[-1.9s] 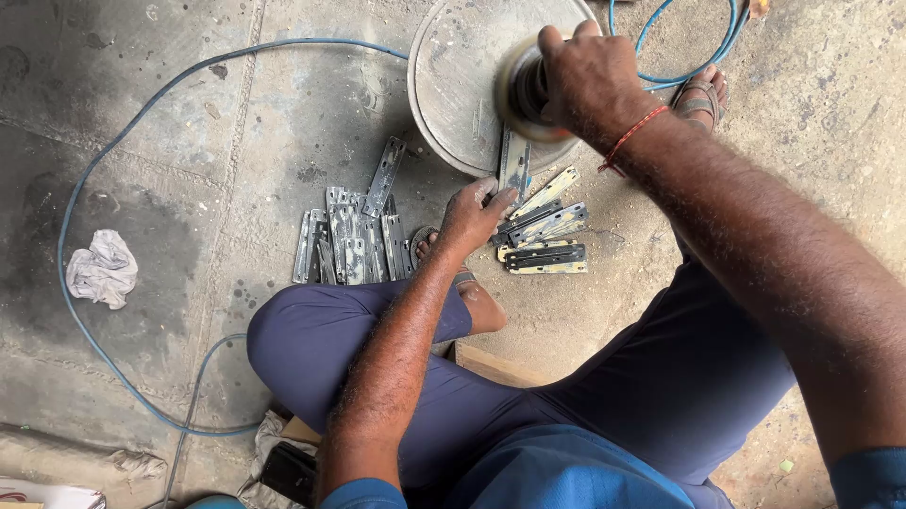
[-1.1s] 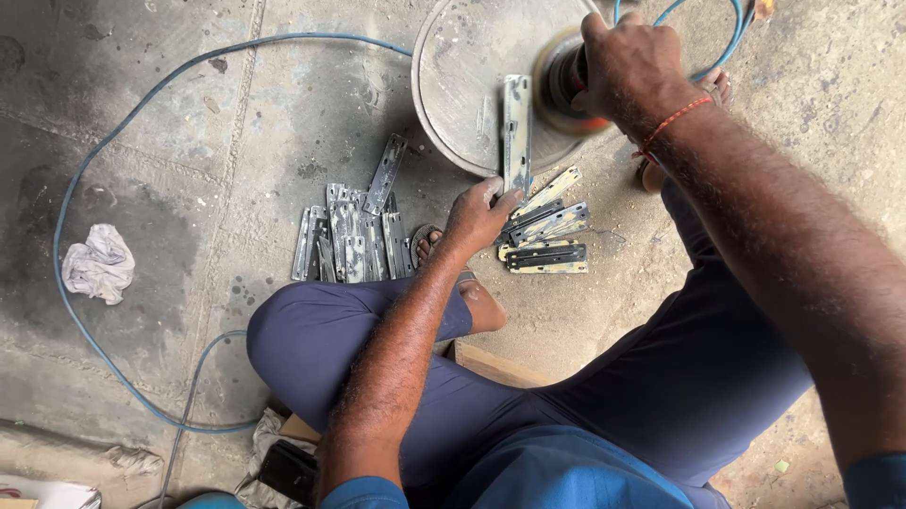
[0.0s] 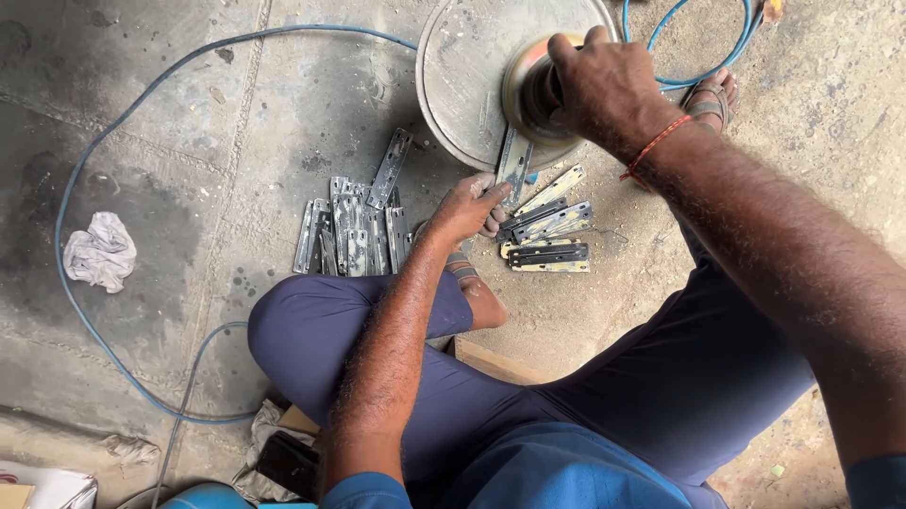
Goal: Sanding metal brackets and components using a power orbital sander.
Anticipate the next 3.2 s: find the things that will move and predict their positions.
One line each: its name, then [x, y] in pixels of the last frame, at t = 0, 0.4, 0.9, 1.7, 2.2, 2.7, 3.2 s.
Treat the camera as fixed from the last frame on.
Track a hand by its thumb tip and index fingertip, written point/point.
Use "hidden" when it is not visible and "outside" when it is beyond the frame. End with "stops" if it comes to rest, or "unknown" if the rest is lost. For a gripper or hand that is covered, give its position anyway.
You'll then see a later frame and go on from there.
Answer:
orbital power sander: [546, 89] [535, 106] [526, 112] [522, 121] [539, 86] [576, 74] outside
gray mottled metal bracket: [514, 158] [505, 164] [500, 169] [498, 169] [499, 128] [487, 117] [299, 117]
left hand: [507, 186]/[509, 189] [500, 182]/[498, 192] [500, 191]/[497, 187] [502, 190]/[499, 191] [503, 191]/[502, 195] [495, 174]/[497, 181] [274, 176]/[286, 169]
right hand: [553, 120]/[569, 49] [546, 126]/[557, 67] [538, 133]/[546, 79] [538, 146]/[541, 91] [543, 109]/[562, 44] [589, 106]/[609, 21] [679, 10]/[678, 10]

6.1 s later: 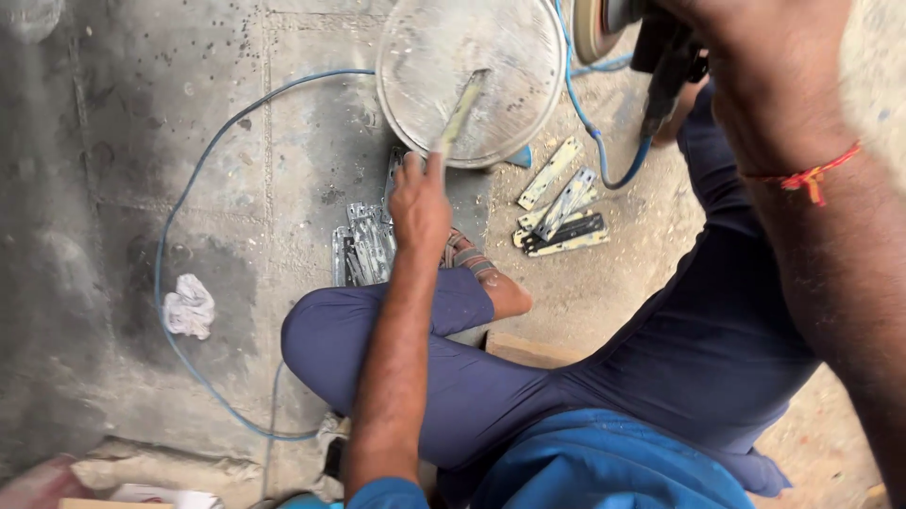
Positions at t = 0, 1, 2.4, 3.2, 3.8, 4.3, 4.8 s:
orbital power sander: hidden [478, 103] [456, 96] [464, 84] [447, 111] [451, 104] [470, 74]
yellow-patched metal bracket: [462, 113] [460, 158] [458, 162] [463, 156] [458, 169] [457, 166] [462, 150]
left hand: [434, 181]/[432, 148] [454, 172]/[461, 185] [461, 180]/[467, 188] stops

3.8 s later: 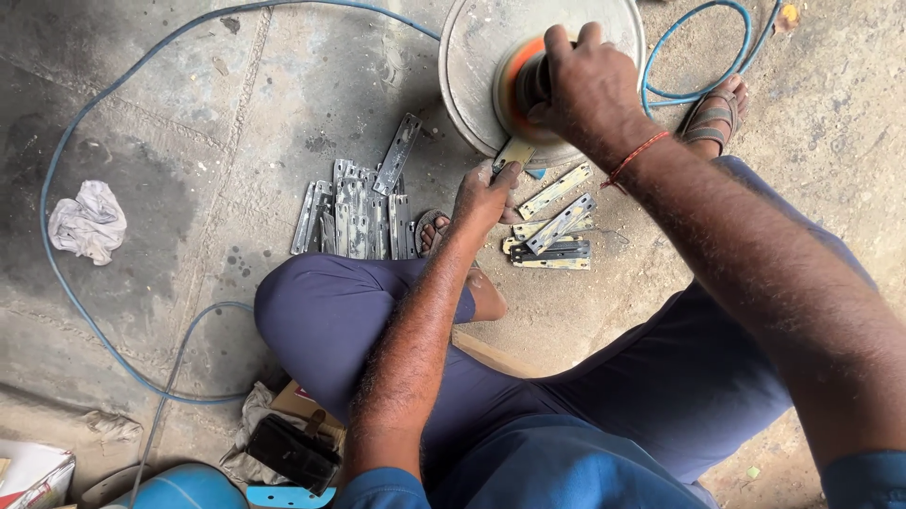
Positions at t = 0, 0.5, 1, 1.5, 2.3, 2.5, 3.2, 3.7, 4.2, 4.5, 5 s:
orbital power sander: [539, 88] [545, 81] [572, 57] [545, 85] [579, 55] [570, 60] [551, 72] [571, 62] [547, 74] [580, 55] [552, 81]
yellow-patched metal bracket: [514, 153] [516, 149] [528, 134] [516, 151] [529, 133] [527, 136] [521, 146] [527, 138] [518, 149] [531, 133] [520, 151]
right hand: [535, 120]/[567, 41] [544, 115]/[574, 37] [568, 86]/[609, 3] [544, 116]/[571, 33] [576, 80]/[614, 19] [572, 86]/[609, 14] [555, 103]/[583, 18] [570, 93]/[608, 19] [545, 111]/[575, 23] [579, 75]/[614, 20] [553, 112]/[583, 29]

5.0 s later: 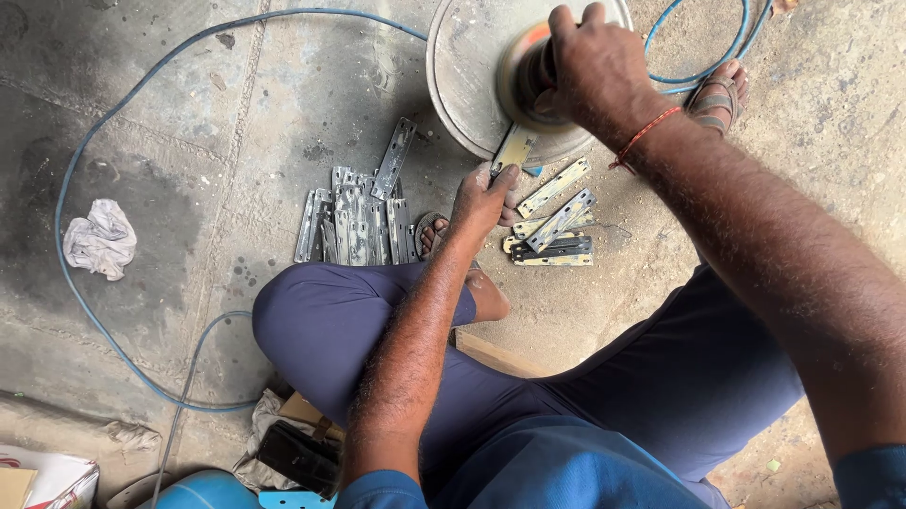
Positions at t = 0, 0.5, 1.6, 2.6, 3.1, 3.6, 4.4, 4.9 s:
orbital power sander: [541, 76] [545, 65] [545, 66] [596, 123] [717, 71] [727, 79] [663, 91] [540, 111]
yellow-patched metal bracket: [512, 148] [517, 142] [517, 143] [526, 119] [526, 120] [506, 118] [494, 138] [495, 162]
left hand: [515, 167]/[514, 181] [515, 168]/[514, 182] [515, 168]/[513, 183] [498, 159]/[507, 178] [508, 166]/[504, 172] [521, 128]/[497, 101] [473, 151]/[465, 145] [499, 170]/[491, 168]
right hand: [543, 108]/[569, 22] [548, 97]/[575, 13] [549, 94]/[574, 10] [598, 151]/[621, 76] [699, 116]/[791, 16] [709, 114]/[805, 20] [652, 129]/[711, 31] [538, 140]/[565, 79]

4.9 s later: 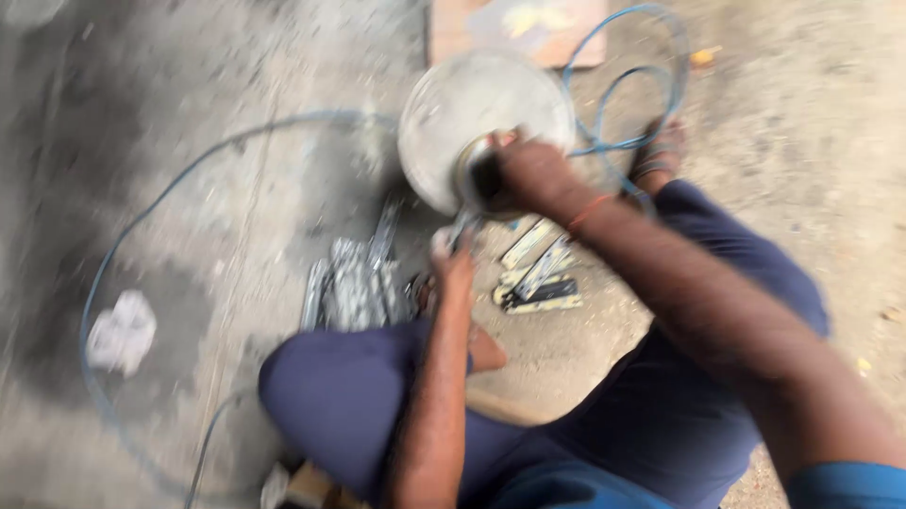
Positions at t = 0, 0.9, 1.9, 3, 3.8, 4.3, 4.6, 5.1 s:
orbital power sander: [490, 174] [476, 146] [462, 155] [446, 167] [469, 149] [455, 161] [472, 150] [472, 142]
yellow-patched metal bracket: [464, 223] [456, 211] [455, 215] [440, 219] [454, 208] [450, 216] [454, 206] [458, 204]
left hand: [468, 229]/[462, 230] [446, 228]/[456, 235] [451, 227]/[468, 240] [429, 219]/[447, 229] [442, 222]/[462, 229] stops
right hand: [493, 197]/[505, 148] [485, 168]/[481, 118] [471, 180]/[470, 122] [452, 200]/[456, 137] [478, 169]/[476, 111] [464, 186]/[463, 127] [477, 171]/[481, 112] [481, 164]/[481, 108]

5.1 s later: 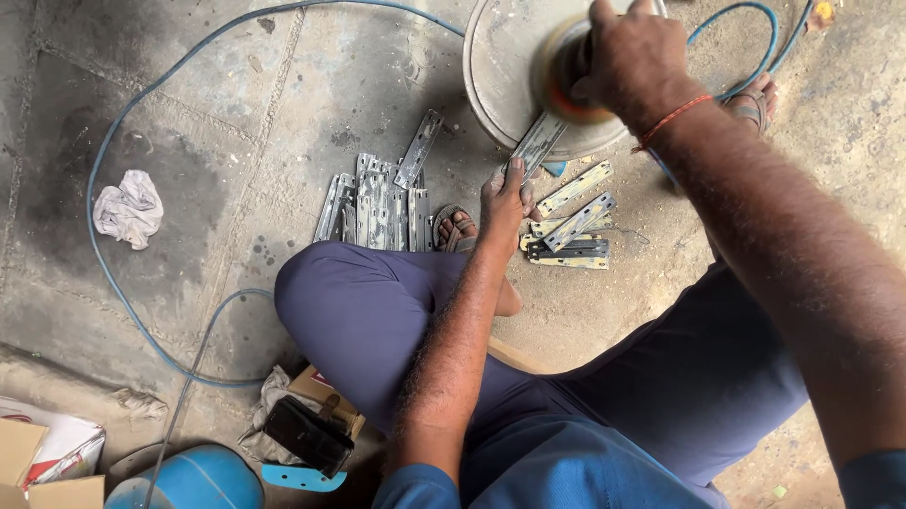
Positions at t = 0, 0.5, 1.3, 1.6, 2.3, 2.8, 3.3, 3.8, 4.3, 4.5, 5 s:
orbital power sander: [576, 69] [545, 100] [591, 136] [591, 121] [592, 101] [581, 109] [581, 133] [597, 97] [572, 118] [571, 99] [581, 120]
yellow-patched metal bracket: [537, 143] [524, 162] [548, 125] [533, 143] [536, 142] [529, 153] [536, 135] [537, 144] [525, 155] stops
left hand: [518, 159]/[537, 173] [514, 158]/[536, 173] [514, 160]/[529, 176] [517, 161]/[532, 171] [518, 163]/[533, 176] [519, 164]/[529, 179] [515, 164]/[525, 181] [517, 164]/[534, 178] [517, 165]/[531, 178] [518, 167]/[519, 168] [515, 165]/[531, 179]
right hand: [579, 101]/[602, 26] [553, 128]/[567, 59] [595, 168]/[611, 100] [595, 146]/[615, 81] [602, 130]/[624, 65] [593, 133]/[610, 68] [596, 161]/[606, 97] [604, 125]/[629, 58] [587, 144]/[598, 84] [580, 124]/[594, 61] [593, 153]/[612, 81]

